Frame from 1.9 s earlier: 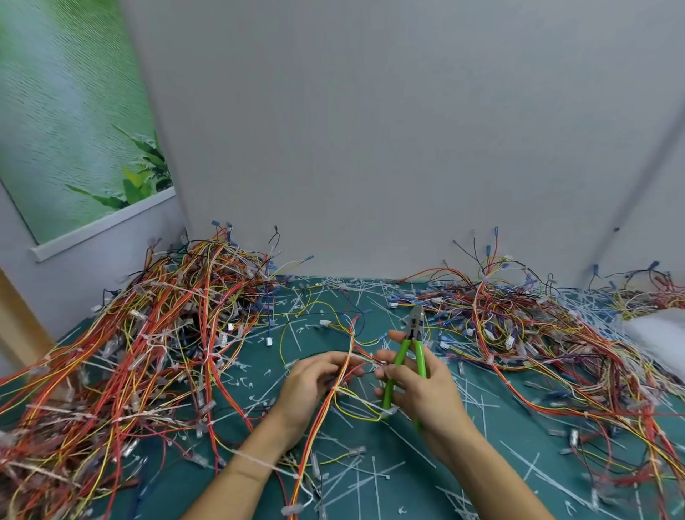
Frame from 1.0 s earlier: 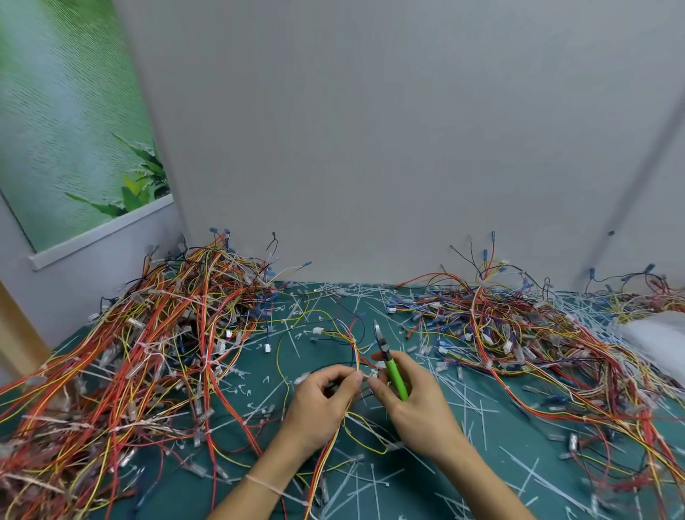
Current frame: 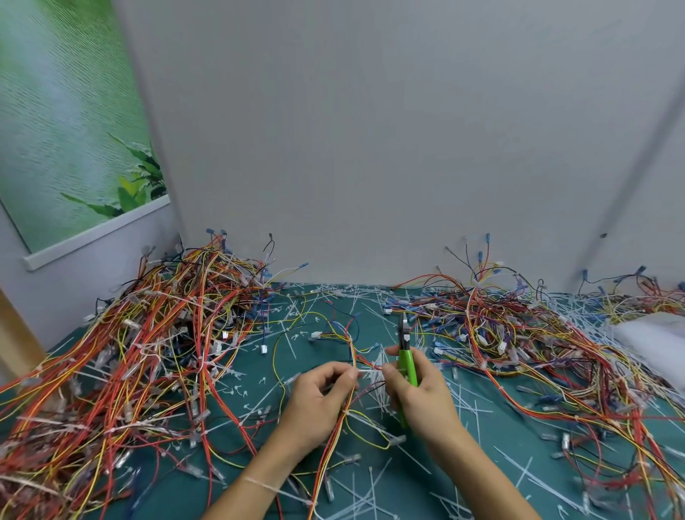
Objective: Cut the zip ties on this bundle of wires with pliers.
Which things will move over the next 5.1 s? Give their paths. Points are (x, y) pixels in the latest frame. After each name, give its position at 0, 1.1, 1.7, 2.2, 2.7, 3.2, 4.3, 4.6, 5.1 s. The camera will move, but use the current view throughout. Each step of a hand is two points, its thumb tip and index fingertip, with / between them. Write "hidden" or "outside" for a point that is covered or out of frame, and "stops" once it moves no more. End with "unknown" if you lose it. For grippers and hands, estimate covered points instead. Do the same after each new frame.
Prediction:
green-handled cutting pliers: (407, 362) (368, 397) (364, 400) (366, 398) (369, 400) stops
red and yellow wire bundle: (351, 386) (331, 380) (328, 382) (333, 381) (340, 385) stops
left hand: (355, 373)/(362, 382) (332, 355)/(336, 351) (333, 355)/(345, 353) (336, 359)/(349, 362) (346, 364)/(350, 360) stops
right hand: (383, 366)/(383, 356) (358, 414)/(352, 374) (354, 416)/(352, 370) (359, 408)/(360, 363) (355, 422)/(357, 366) (360, 404)/(349, 373) (359, 415)/(347, 375) (354, 419)/(347, 379) (356, 411)/(346, 378)

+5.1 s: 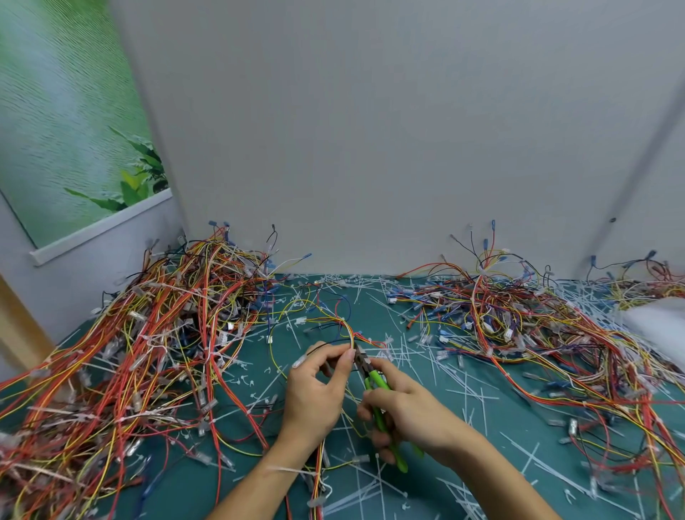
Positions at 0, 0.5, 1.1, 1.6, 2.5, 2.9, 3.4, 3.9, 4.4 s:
green-handled cutting pliers: (377, 391) (378, 392) (384, 394) (375, 388) (413, 358) (405, 355) (427, 346) (386, 359) (399, 359)
red and yellow wire bundle: (347, 373) (349, 374) (357, 377) (345, 372) (362, 381) (351, 381) (342, 379) (346, 376) (363, 384)
left hand: (350, 351)/(356, 350) (353, 355)/(357, 352) (362, 357)/(365, 354) (347, 350)/(351, 348) (349, 351)/(352, 352) (365, 362)/(360, 377) (353, 349)/(360, 370) (351, 347)/(368, 360) (366, 362)/(367, 397)
right hand: (362, 399)/(351, 366) (359, 413)/(349, 372) (361, 394)/(350, 370) (356, 397)/(349, 364) (396, 355)/(394, 347) (383, 358)/(382, 334) (429, 328)/(411, 307) (361, 378)/(361, 351) (372, 363)/(377, 352)

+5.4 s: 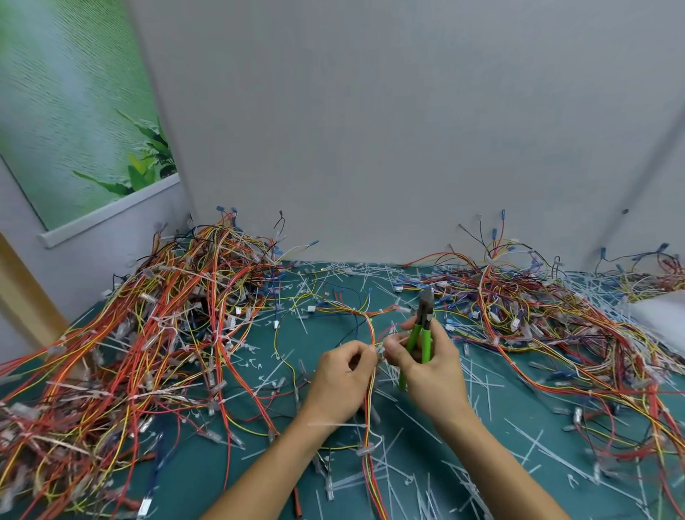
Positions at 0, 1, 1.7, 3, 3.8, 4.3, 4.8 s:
green-handled cutting pliers: (421, 338) (384, 367) (380, 370) (386, 374) (385, 376) stops
red and yellow wire bundle: (372, 367) (345, 360) (345, 359) (352, 361) stops
left hand: (375, 346)/(376, 368) (346, 328)/(352, 329) (345, 329)/(352, 328) (352, 334)/(363, 336) (353, 336)/(361, 335) (353, 337)/(361, 339) (357, 339)/(367, 340)
right hand: (388, 342)/(401, 330) (374, 371)/(353, 359) (370, 372)/(353, 368) (369, 367)/(366, 366) (366, 363)/(364, 374) (366, 372)/(363, 378) (370, 357)/(356, 375)

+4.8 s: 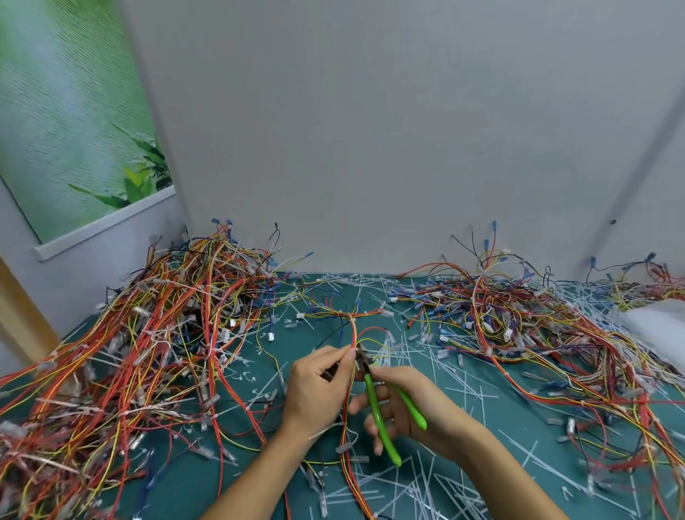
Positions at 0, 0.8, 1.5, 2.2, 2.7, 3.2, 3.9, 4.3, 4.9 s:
green-handled cutting pliers: (382, 392) (394, 393) (370, 398) (396, 368) (399, 365) (386, 390) (385, 383) (381, 389) (380, 376)
red and yellow wire bundle: (351, 373) (342, 365) (333, 381) (369, 364) (341, 351) (344, 352) (354, 350) stops
left hand: (351, 351)/(361, 352) (339, 342)/(344, 341) (330, 340)/(337, 348) (360, 336)/(384, 350) (336, 335)/(343, 342) (341, 333)/(346, 344) (348, 341)/(352, 345) (351, 349)/(355, 350) (356, 348)/(356, 329)
right hand: (364, 369)/(350, 388) (376, 387)/(354, 395) (357, 400)/(330, 396) (390, 368)/(357, 353) (386, 376)/(371, 357) (369, 394)/(364, 400) (367, 378)/(367, 395) (364, 379)/(356, 396) (363, 366)/(353, 378)

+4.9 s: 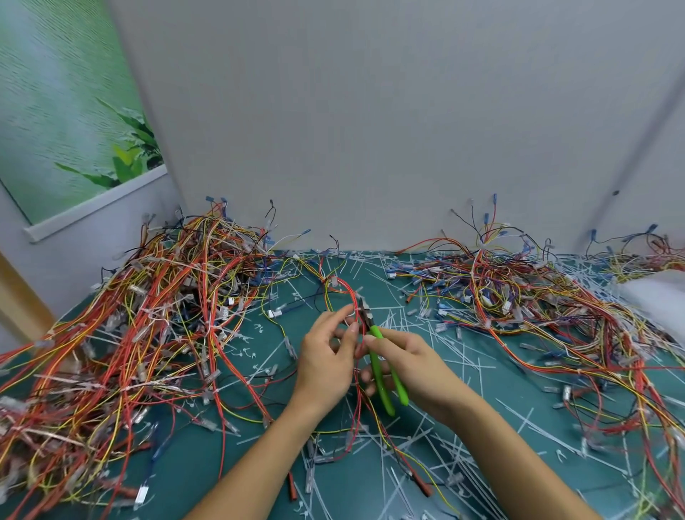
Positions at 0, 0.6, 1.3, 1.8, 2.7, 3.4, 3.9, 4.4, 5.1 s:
green-handled cutting pliers: (379, 348) (403, 332) (408, 336) (424, 326) (391, 356) (385, 361) (382, 363) stops
red and yellow wire bundle: (356, 327) (380, 327) (364, 322) (396, 323) (354, 327) (342, 326) (347, 328) stops
left hand: (354, 322)/(355, 304) (379, 350)/(384, 335) (368, 332)/(366, 304) (383, 339)/(394, 338) (340, 316)/(364, 319) (334, 307)/(345, 307) (343, 310)/(350, 322) (348, 316)/(359, 325) (345, 316)/(353, 322)
right hand: (362, 339)/(352, 351) (391, 316)/(379, 322) (395, 319)/(383, 317) (418, 306)/(397, 311) (370, 341)/(361, 344) (370, 357)/(354, 355) (364, 358)/(362, 372) (360, 356)/(361, 373) (358, 353)/(357, 369)

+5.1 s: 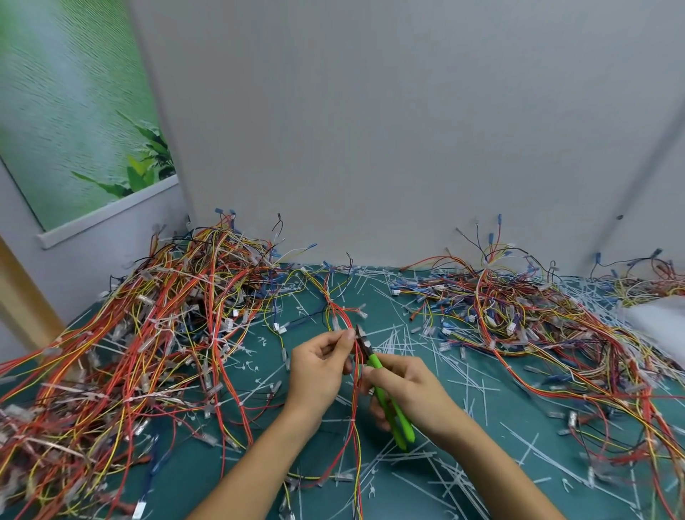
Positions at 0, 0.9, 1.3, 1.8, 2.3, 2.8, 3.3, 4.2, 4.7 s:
green-handled cutting pliers: (383, 381) (380, 380) (378, 383) (422, 354) (410, 363) (412, 350) (401, 357) (406, 351) (409, 346)
red and yellow wire bundle: (354, 343) (351, 342) (352, 344) (347, 342) (375, 341) (378, 333) (365, 339) (360, 349) (367, 352)
left hand: (350, 333)/(357, 339) (344, 330)/(347, 332) (346, 334)/(348, 334) (335, 327)/(342, 333) (340, 320)/(342, 328) (373, 345)/(366, 338) (368, 335)/(371, 353) (378, 356)/(385, 365) (386, 360)/(388, 361)
right hand: (362, 370)/(361, 387) (360, 373)/(358, 388) (360, 374)/(365, 390) (403, 333)/(396, 334) (402, 355)/(373, 350) (403, 344)/(372, 333) (387, 351)/(363, 340) (380, 349)/(385, 334) (385, 348)/(390, 332)

